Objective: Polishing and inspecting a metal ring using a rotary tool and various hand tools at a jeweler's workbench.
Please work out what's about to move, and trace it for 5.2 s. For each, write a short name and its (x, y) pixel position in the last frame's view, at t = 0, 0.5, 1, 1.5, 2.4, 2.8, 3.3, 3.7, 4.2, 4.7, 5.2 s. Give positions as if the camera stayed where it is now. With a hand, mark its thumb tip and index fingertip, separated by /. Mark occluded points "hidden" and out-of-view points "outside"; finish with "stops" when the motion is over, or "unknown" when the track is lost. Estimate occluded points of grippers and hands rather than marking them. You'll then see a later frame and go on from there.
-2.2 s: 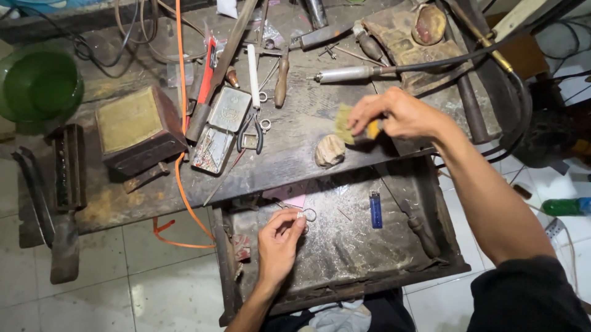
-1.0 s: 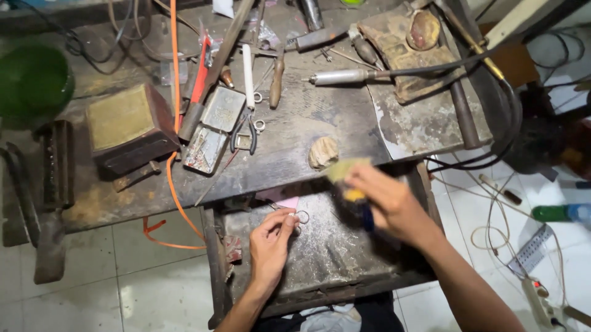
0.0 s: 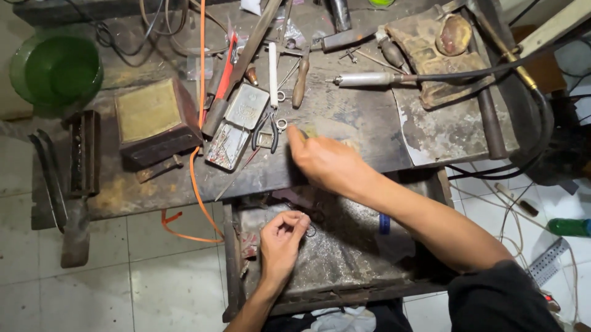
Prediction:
yellow-handled paint brush: (309, 135) (305, 167) (308, 153) (319, 124) (298, 174) (259, 187) (328, 196) (325, 233) (361, 186) (360, 181) (382, 122)
silver ring: hidden hidden hidden hidden hidden hidden hidden (321, 217) (326, 202) (331, 185) (338, 165)
left hand: (307, 219)/(302, 229) (311, 223)/(310, 225) (314, 222)/(314, 226) (315, 221)/(316, 224) (315, 223)/(316, 222) (317, 223)/(316, 221) (305, 219)/(305, 212) (307, 207)/(323, 220) (328, 197)/(332, 193) (337, 196)/(330, 197) (344, 171)/(339, 168)
right hand: (312, 151)/(300, 146) (345, 184)/(292, 172) (342, 149)/(315, 158) (330, 131)/(320, 124) (329, 167)/(291, 173) (269, 193)/(255, 183) (361, 204)/(322, 190) (335, 243)/(334, 234) (359, 193)/(366, 187) (366, 192)/(366, 184) (388, 133)/(407, 101)

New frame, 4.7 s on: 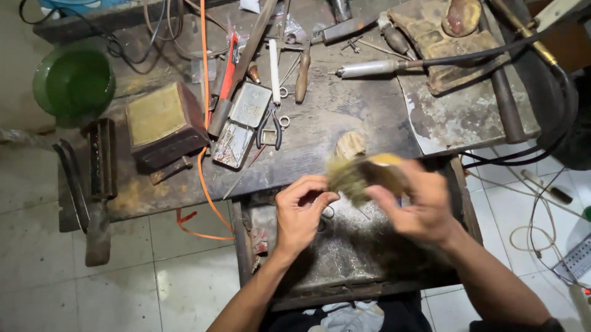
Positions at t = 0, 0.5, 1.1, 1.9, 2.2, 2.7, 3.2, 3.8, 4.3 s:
yellow-handled paint brush: (365, 176) (387, 114) stops
silver ring: (333, 181) (338, 160) (337, 167) (339, 172) (346, 174) (341, 167) (338, 166) (342, 149) (364, 135)
thin needle file with red tang: (382, 50) (382, 50) (382, 50) (382, 50) (382, 50) (382, 50) (354, 50) (370, 101) (384, 150)
left hand: (340, 192)/(333, 193) (344, 166)/(339, 163) (343, 173)/(340, 171) (332, 170)/(337, 167) (346, 176)/(338, 170) (343, 177)/(340, 158) (341, 176)/(337, 159) (345, 159)/(339, 140) (367, 145)/(368, 128)
right hand: (369, 187)/(368, 178) (393, 125)/(412, 91) (372, 161)/(372, 146) (347, 181)/(343, 167) (346, 179)/(341, 167) (383, 71)/(378, 64) (383, 58)/(371, 64) (396, 97)/(366, 81) (401, 170)/(390, 156)

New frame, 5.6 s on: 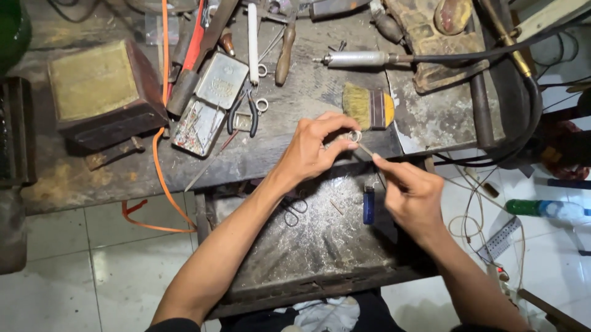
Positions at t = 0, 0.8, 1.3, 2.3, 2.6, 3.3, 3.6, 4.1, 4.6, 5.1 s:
thin needle file with red tang: (369, 153) (369, 152) (369, 153) (368, 153) (371, 152) (367, 155) (360, 150) (361, 154) (361, 153) (359, 146)
right hand: (389, 172)/(374, 164) (393, 172)/(376, 160) (387, 174)/(372, 165) (388, 170)/(373, 160) (392, 167)/(377, 161) (377, 168)/(371, 162) (369, 159)/(361, 154) (367, 168)/(360, 162) (371, 166)/(363, 160) (367, 152)/(358, 153)

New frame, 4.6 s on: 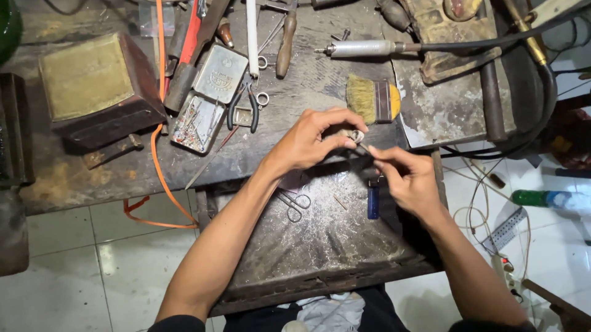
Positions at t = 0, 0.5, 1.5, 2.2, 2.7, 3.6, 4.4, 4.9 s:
silver ring: (356, 136) (359, 137) (338, 122) (331, 112) (335, 113) hidden (342, 149) (347, 153)
silver ring: (262, 99) (262, 99) (262, 99) (262, 99) (262, 99) hidden (334, 145) (340, 151)
thin needle file with red tang: (366, 148) (363, 141) (357, 118) (348, 117) (344, 113) (347, 119) (351, 116) (351, 116)
left hand: (357, 146)/(364, 130) (358, 145)/(367, 128) (335, 128)/(336, 120) (336, 120)/(335, 97) (334, 118)/(335, 110) (260, 109)/(264, 100) (332, 153)/(328, 129) (334, 156)/(339, 139)
right hand: (375, 161)/(368, 155) (372, 147)/(362, 148) (373, 134)/(365, 128) (354, 131)/(352, 123) (355, 133)/(349, 121) (354, 139)/(351, 130) (337, 154)/(345, 144) (341, 155)/(348, 143)

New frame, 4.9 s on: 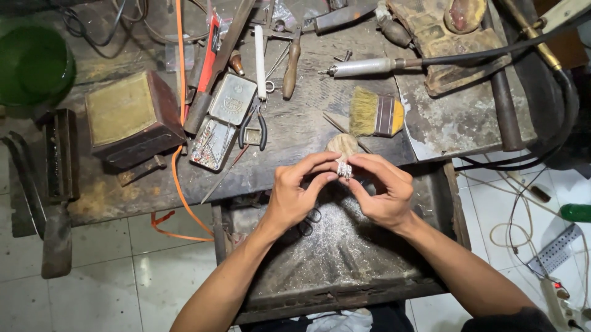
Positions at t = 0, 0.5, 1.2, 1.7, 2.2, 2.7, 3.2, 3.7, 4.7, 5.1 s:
left hand: (336, 173)/(340, 157) (336, 180)/(346, 156) (342, 184)/(346, 149) (342, 185)/(343, 147) (343, 183)/(346, 145) (337, 183)/(338, 146) (342, 185)/(338, 148) (346, 188)/(341, 152) (344, 202)/(339, 148) (331, 200)/(339, 147)
right hand: (343, 173)/(349, 161) (343, 174)/(346, 165) (341, 174)/(345, 165) (342, 172)/(345, 160) (340, 175)/(345, 163) (344, 175)/(347, 166) (345, 176)/(347, 173) (345, 175)/(348, 164) (339, 183)/(343, 171) (336, 181)/(342, 169)

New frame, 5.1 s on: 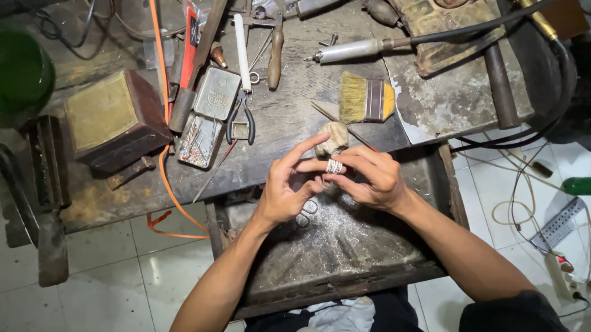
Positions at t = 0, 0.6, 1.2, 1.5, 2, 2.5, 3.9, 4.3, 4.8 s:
silver ring: (337, 168) (337, 167) (307, 144) (292, 133) (293, 130) (293, 129) (282, 127) stops
silver ring: (331, 166) (330, 167) hidden hidden hidden hidden (271, 124) stops
left hand: (319, 192)/(327, 137) (333, 180)/(336, 156) (313, 159)/(318, 155) (293, 140)/(293, 127) (278, 144)/(288, 130) (277, 135)/(292, 125) (333, 211)/(310, 205) (363, 197)/(385, 197) (333, 169)/(344, 160)
right hand: (326, 172)/(332, 159) (329, 171)/(330, 161) (328, 169)/(334, 149) (329, 165)/(331, 150) (332, 163)/(331, 149) (333, 162)/(331, 151) (388, 171)/(321, 165) (424, 146)/(344, 155) (361, 142)/(357, 133)

